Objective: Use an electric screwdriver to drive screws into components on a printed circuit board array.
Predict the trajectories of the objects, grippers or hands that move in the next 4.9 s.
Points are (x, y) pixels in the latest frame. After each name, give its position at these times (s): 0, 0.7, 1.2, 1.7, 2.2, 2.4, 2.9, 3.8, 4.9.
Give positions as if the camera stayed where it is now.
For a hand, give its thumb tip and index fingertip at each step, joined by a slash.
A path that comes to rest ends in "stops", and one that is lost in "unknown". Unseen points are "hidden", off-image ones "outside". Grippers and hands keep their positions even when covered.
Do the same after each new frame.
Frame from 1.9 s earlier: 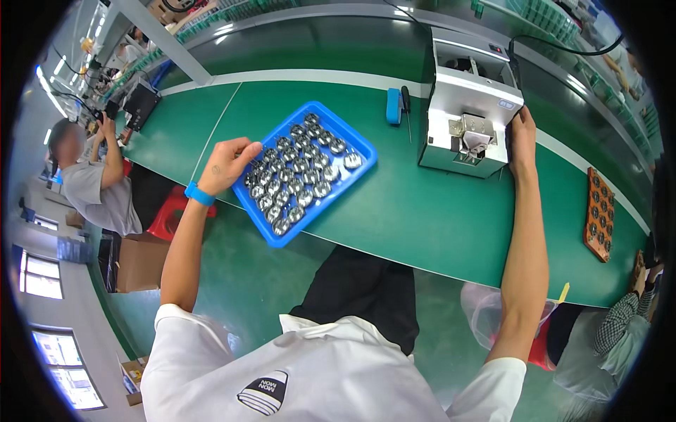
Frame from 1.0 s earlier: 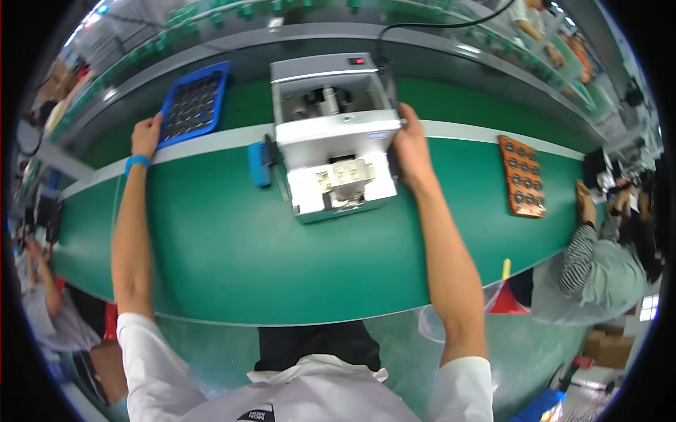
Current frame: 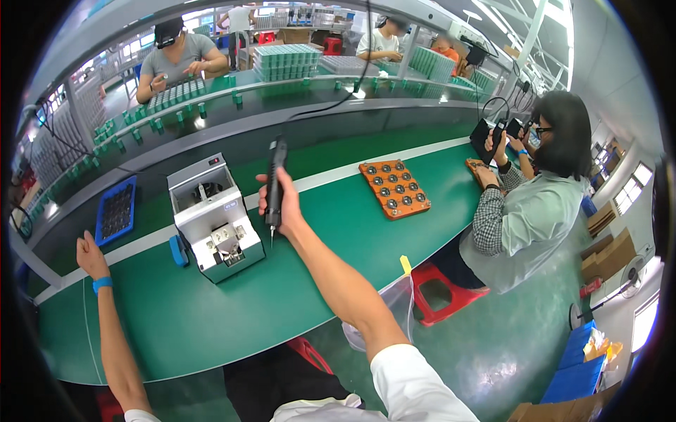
black electric screwdriver: (276, 185) (341, 224) (348, 263) (349, 268) (415, 267) (404, 285) (409, 300) (412, 266) (292, 228)
orange fixture holding circuit boards: (395, 189) (395, 189) (395, 189) (387, 199) (334, 250) (335, 256) (359, 254) (336, 267) (287, 299)
left hand: (85, 229)/(87, 251) (310, 247)/(317, 228) (394, 227)/(402, 211) (383, 234)/(385, 226) (319, 293)/(308, 288) (328, 307)/(322, 298) (374, 311)/(374, 302) (298, 307)/(303, 283) (292, 358)/(278, 344)
right hand: (281, 167)/(259, 179) (357, 209)/(303, 225) (362, 287)/(326, 278) (376, 287)/(341, 275) (445, 269)/(408, 263) (432, 280)/(402, 276) (437, 295)/(408, 292) (443, 255)/(414, 257) (351, 223)/(334, 195)

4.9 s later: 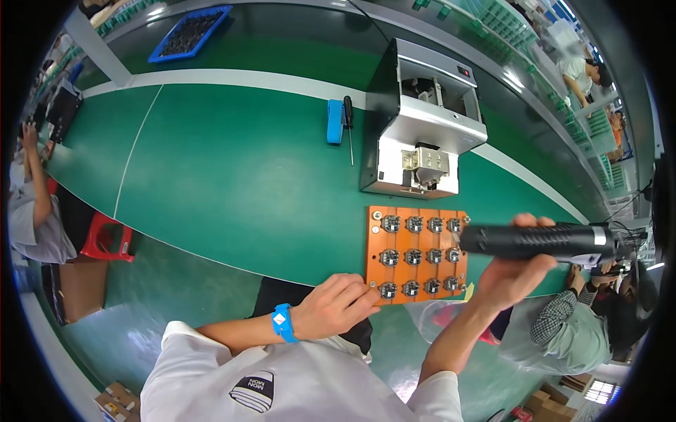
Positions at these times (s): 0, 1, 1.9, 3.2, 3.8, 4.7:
black electric screwdriver: (533, 242) (522, 233) (557, 193) (551, 197) (556, 200) (529, 182)
left hand: (373, 309)/(377, 292) (392, 246)/(396, 224) (373, 221)/(374, 214) (370, 228)/(378, 214) (368, 235)/(387, 220) (367, 233)/(386, 217)
right hand: (552, 268)/(542, 217) (552, 264)/(538, 211) (594, 209)/(575, 135) (614, 242)/(581, 133) (610, 265)/(588, 135) (592, 231)/(523, 116)

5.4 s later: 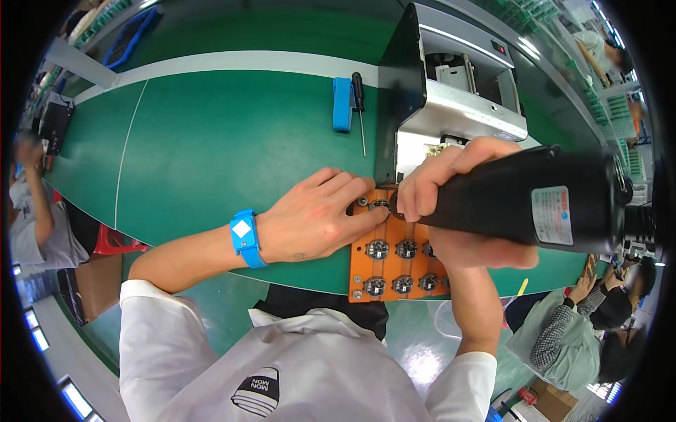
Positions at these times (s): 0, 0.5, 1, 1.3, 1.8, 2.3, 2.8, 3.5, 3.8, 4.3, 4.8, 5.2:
black electric screwdriver: (512, 200) (560, 228) (574, 224) (575, 220) (514, 220) (506, 211) (515, 196) (512, 211) (513, 216) (508, 217) (504, 217) (510, 229)
right hand: (552, 266)/(471, 113) (608, 320)/(603, 136) (605, 326)/(614, 143) (615, 316)/(591, 134) (556, 294)/(480, 138) (543, 273)/(458, 127) (575, 262)/(495, 113) (580, 274)/(515, 124) (576, 286)/(522, 139) (569, 290)/(512, 144) (559, 289)/(489, 143) (556, 306)/(493, 161)

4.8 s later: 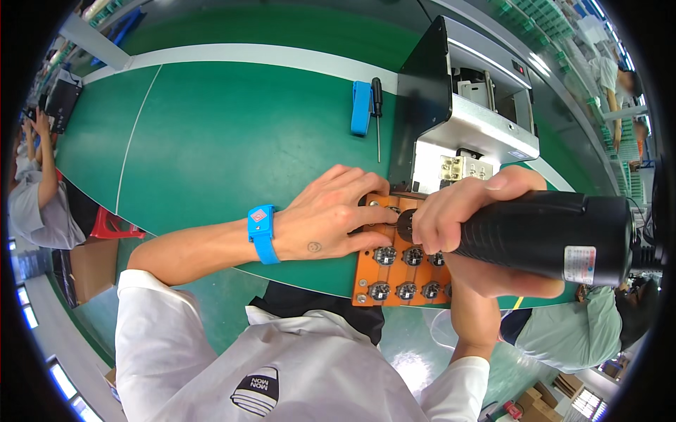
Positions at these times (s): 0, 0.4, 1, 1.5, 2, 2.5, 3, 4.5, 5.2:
black electric screwdriver: (518, 232) (523, 244) (524, 243) (516, 248) (511, 239) (522, 246) (525, 246) (520, 238) (508, 235)
right hand: (562, 302)/(511, 163) (559, 317)/(513, 180) (559, 326)/(523, 193) (551, 322)/(506, 188) (547, 311)/(495, 180) (556, 328)/(520, 199) (559, 327)/(526, 203) (552, 302)/(505, 191) (544, 302)/(487, 161)

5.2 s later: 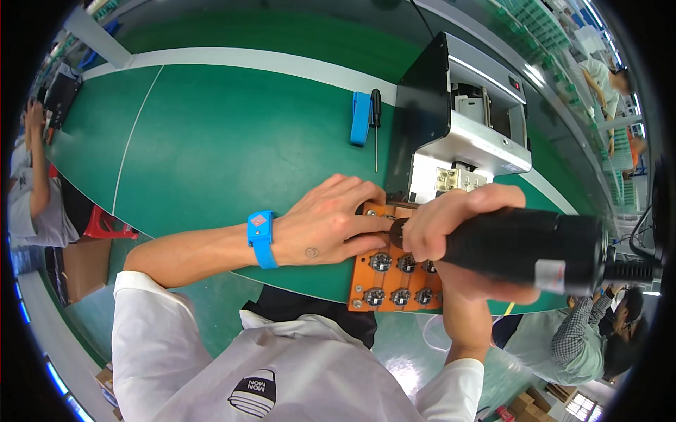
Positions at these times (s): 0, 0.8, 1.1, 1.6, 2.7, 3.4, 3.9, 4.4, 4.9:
black electric screwdriver: (501, 245) (552, 248) (557, 263) (575, 251) (529, 185) (579, 229) (571, 233) (579, 214) (518, 250)
left hand: (375, 246)/(383, 229) (376, 226)/(377, 217) (372, 231)/(379, 223) (360, 222)/(369, 222) (484, 94)/(473, 81) (369, 225)/(379, 209) (366, 239)/(375, 217) (367, 240)/(380, 226) (371, 239)/(384, 225)
right hand: (534, 307)/(483, 176) (602, 291)/(604, 182) (612, 283)/(618, 205) (614, 290)/(623, 202) (560, 178)/(538, 148) (614, 266)/(608, 169) (599, 306)/(601, 161) (608, 283)/(566, 128) (572, 319)/(545, 181)

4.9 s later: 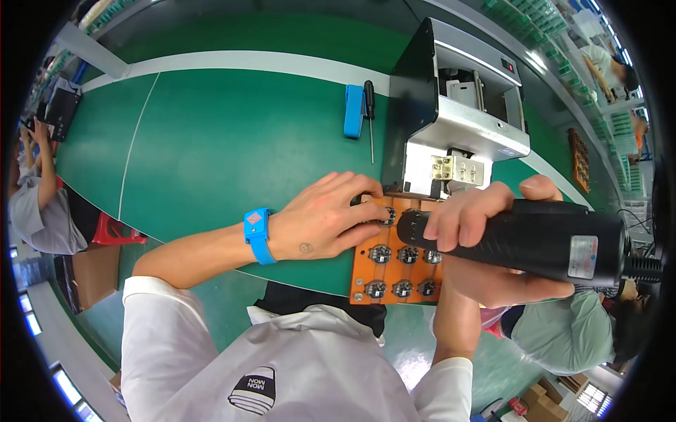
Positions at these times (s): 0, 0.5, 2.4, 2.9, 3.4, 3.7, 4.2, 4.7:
black electric screwdriver: (514, 238) (504, 237) (575, 231) (579, 237) (572, 261) (570, 262) (549, 253) (550, 255)
left hand: (370, 232)/(382, 217) (372, 233)/(380, 219) (368, 303)/(366, 248) (371, 304)/(371, 262) (372, 306)/(370, 262) (374, 275)/(375, 244) (395, 257)/(393, 249) (397, 257)/(395, 252)
right hand: (574, 312)/(540, 166) (560, 309)/(517, 167) (600, 310)/(591, 143) (604, 320)/(604, 154) (584, 337)/(603, 188) (606, 315)/(614, 201) (604, 277)/(593, 197) (605, 281)/(599, 205)

